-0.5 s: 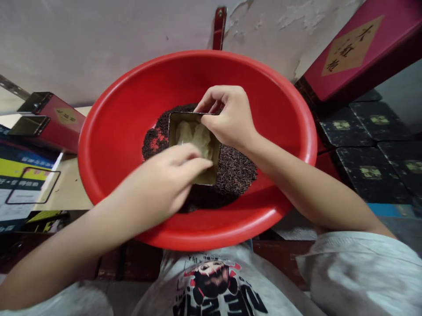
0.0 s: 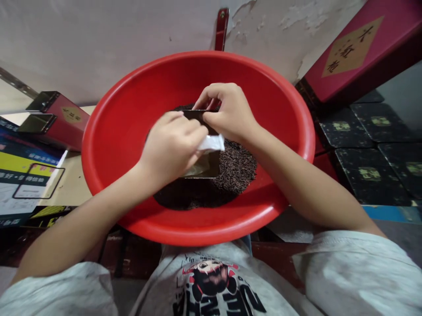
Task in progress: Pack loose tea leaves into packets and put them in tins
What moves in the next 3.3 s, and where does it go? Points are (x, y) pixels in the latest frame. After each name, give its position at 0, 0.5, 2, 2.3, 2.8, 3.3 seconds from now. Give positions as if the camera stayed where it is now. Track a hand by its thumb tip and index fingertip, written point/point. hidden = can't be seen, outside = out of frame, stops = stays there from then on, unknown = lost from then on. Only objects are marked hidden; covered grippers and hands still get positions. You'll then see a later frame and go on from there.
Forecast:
pink square tea tin: (202, 149) (186, 142) (186, 142) (186, 142) (191, 140) (197, 137)
clear plastic liner bag: (210, 145) (179, 134) (189, 123) (188, 124) (190, 123) (199, 134)
left hand: (205, 141)/(199, 147) (194, 145)/(176, 133) (166, 116)/(162, 131) (167, 116)/(164, 136) (161, 115)/(162, 134) (167, 113)/(168, 118)
right hand: (205, 115)/(193, 115) (175, 129)/(176, 129) (200, 108)/(210, 113) (196, 103)/(201, 111) (200, 99)/(204, 108) (192, 99)/(201, 109)

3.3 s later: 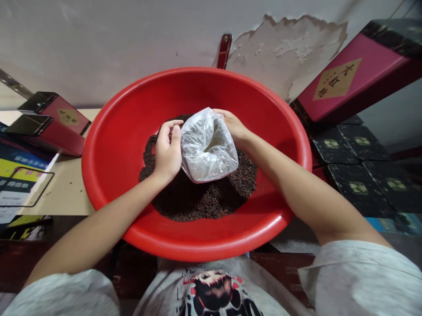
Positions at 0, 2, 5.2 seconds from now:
pink square tea tin: (207, 149) (207, 160) (229, 173)
clear plastic liner bag: (208, 146) (208, 156) (231, 164)
right hand: (202, 112)/(210, 122) (198, 130)/(215, 138) unknown

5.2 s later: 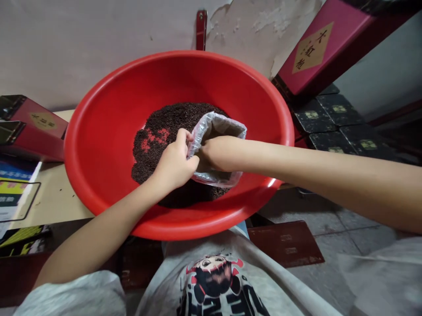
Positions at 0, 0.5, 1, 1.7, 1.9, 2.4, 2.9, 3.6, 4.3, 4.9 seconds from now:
pink square tea tin: (216, 154) (218, 158) (191, 106) (207, 107) (209, 112) (195, 123) (197, 121) (199, 118) (201, 116) (203, 114)
clear plastic liner bag: (218, 145) (220, 149) (190, 99) (194, 121) (192, 126) (176, 138) (178, 135) (184, 135) (186, 134) (189, 131)
heap of loose dark tea leaves: (175, 140) (175, 140) (175, 140) (175, 140) (189, 161) (188, 155) (194, 153) (195, 158) stops
left hand: (193, 159)/(195, 144) (193, 161)/(197, 146) (174, 128)/(171, 112) (170, 150)/(160, 153) (171, 152)/(163, 156) (179, 161)/(172, 159) (189, 163)/(188, 163) (195, 165)/(196, 166) (186, 184)/(183, 189) (166, 157)/(157, 152)

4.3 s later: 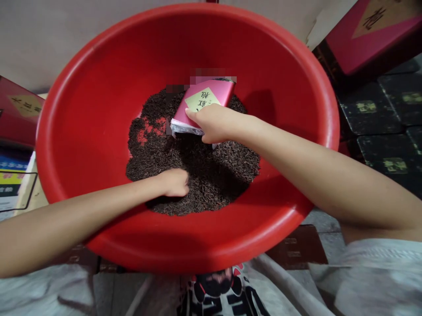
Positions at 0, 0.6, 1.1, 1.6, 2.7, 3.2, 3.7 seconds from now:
pink square tea tin: (204, 104) (207, 102) (204, 103) (208, 108) (209, 111) (222, 90) (199, 73)
clear plastic liner bag: (185, 128) (188, 124) (183, 123) (183, 124) (180, 125) (215, 80) (197, 70)
left hand: (184, 187)/(180, 193) (163, 153)/(153, 146) (174, 158)/(170, 162) (177, 125)/(187, 126) unknown
right hand: (206, 136)/(187, 112) (210, 131)/(191, 106) (208, 132)/(189, 103) (205, 140)/(191, 108) (202, 139)/(191, 109) (232, 88)/(224, 85) (233, 68)/(216, 74)

